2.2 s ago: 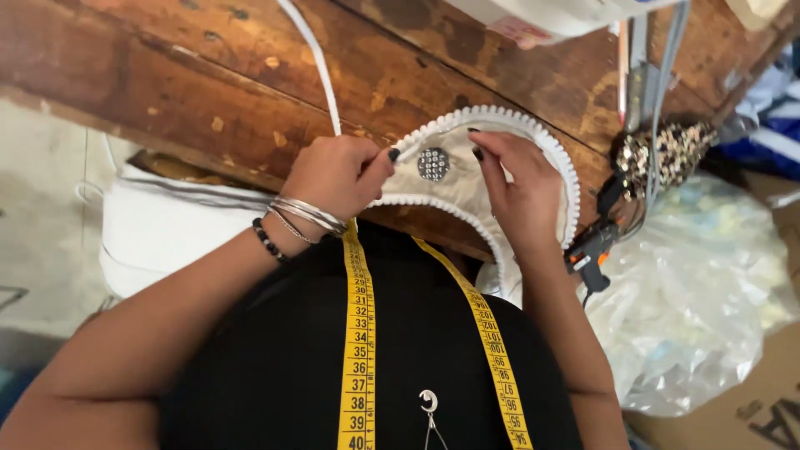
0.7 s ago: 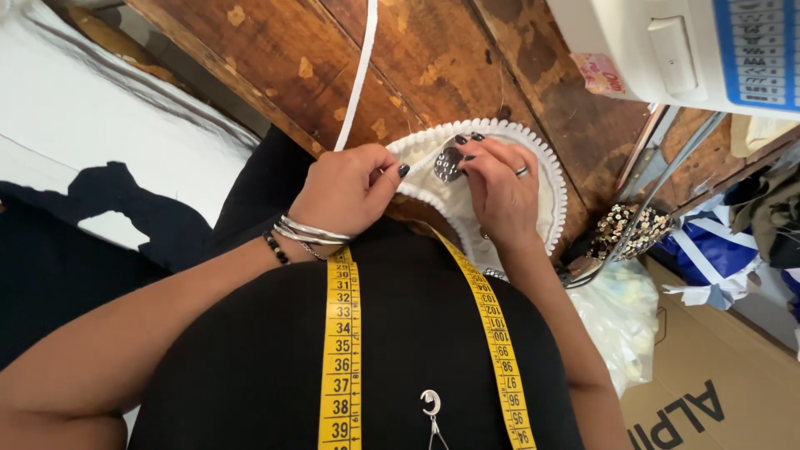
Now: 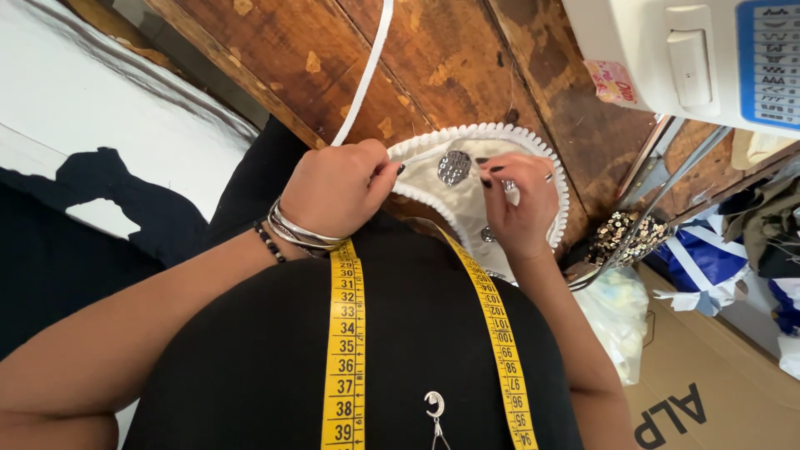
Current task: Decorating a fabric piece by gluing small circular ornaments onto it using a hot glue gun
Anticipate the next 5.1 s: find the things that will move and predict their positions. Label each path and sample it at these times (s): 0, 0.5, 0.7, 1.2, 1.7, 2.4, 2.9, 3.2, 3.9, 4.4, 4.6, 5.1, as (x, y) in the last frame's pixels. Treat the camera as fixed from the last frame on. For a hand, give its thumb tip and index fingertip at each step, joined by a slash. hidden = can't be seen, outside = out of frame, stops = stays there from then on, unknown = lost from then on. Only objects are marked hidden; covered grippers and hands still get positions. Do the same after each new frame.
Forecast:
left hand: (396, 168)/(377, 174) (395, 169)/(375, 175) (393, 169)/(372, 176) (392, 168)/(370, 173) (394, 167)/(371, 174) (392, 168)/(372, 174) (391, 165)/(372, 177) (390, 165)/(371, 175) (391, 165)/(371, 175) (392, 169)/(370, 175) (381, 172)/(363, 181) (374, 173)/(360, 186)
right hand: (480, 171)/(490, 173) (446, 168)/(451, 149) (446, 161)/(451, 148) (454, 162)/(455, 149) (494, 152)/(506, 156) (438, 180)/(441, 158) (432, 168)/(437, 150) (448, 158)/(473, 155) (427, 138)/(458, 149) (430, 176)/(431, 168) (422, 168)/(421, 163) (420, 163)/(416, 156)

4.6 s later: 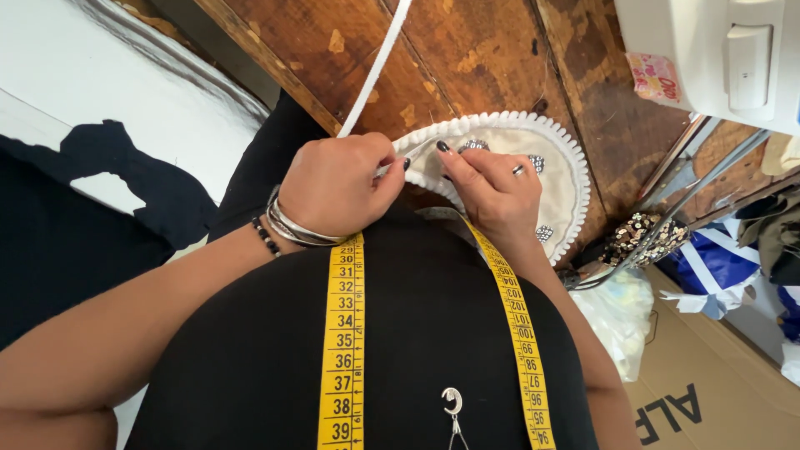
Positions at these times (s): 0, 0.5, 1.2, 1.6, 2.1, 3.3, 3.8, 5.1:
cream crescent fabric piece with white trim and silver ornaments: (505, 174) (502, 175) (499, 174) (498, 175) (495, 175) (486, 179) stops
left hand: (399, 165)/(380, 172) (392, 165)/(376, 177) (388, 160)/(373, 173) (390, 158)/(374, 170) (388, 159)/(371, 173) (365, 170)/(353, 182) stops
right hand: (444, 163)/(444, 157) (442, 157)/(438, 150) (428, 183)/(430, 175) (425, 176)/(429, 173) (420, 177)/(420, 171) (398, 187)/(401, 181) (392, 194)/(395, 189) (382, 198)/(382, 192)

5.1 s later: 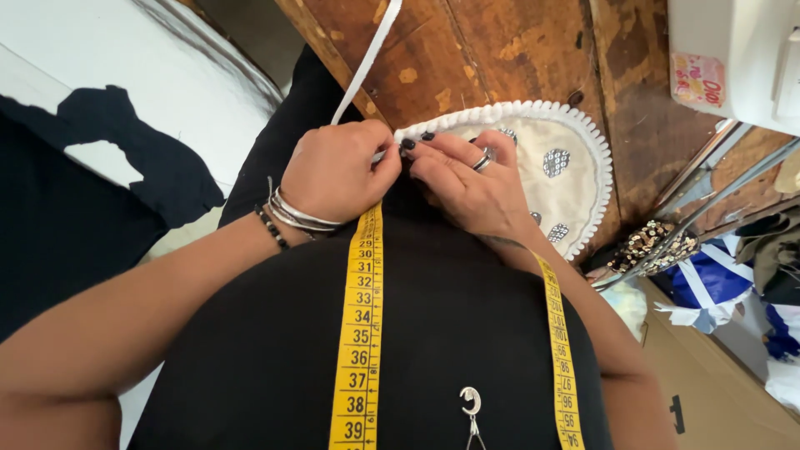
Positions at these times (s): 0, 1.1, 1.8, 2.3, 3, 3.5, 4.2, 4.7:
cream crescent fabric piece with white trim and silver ornaments: (525, 167) (577, 195) (592, 191) (588, 185) (583, 181) (591, 188) (575, 182) (606, 210)
left hand: (395, 150)/(383, 155) (473, 179)/(538, 111) (500, 180)/(519, 119) (494, 196)/(555, 99) (510, 163)/(529, 109) (513, 92)/(529, 40) (498, 105)/(542, 55) (578, 101)/(605, 75)
right hand: (418, 176)/(418, 170) (496, 162)/(534, 121) (534, 161)/(551, 148) (565, 171)/(560, 133) (623, 158)/(630, 165) (532, 109)/(572, 94) (634, 113)/(646, 100) (660, 245)/(623, 253)

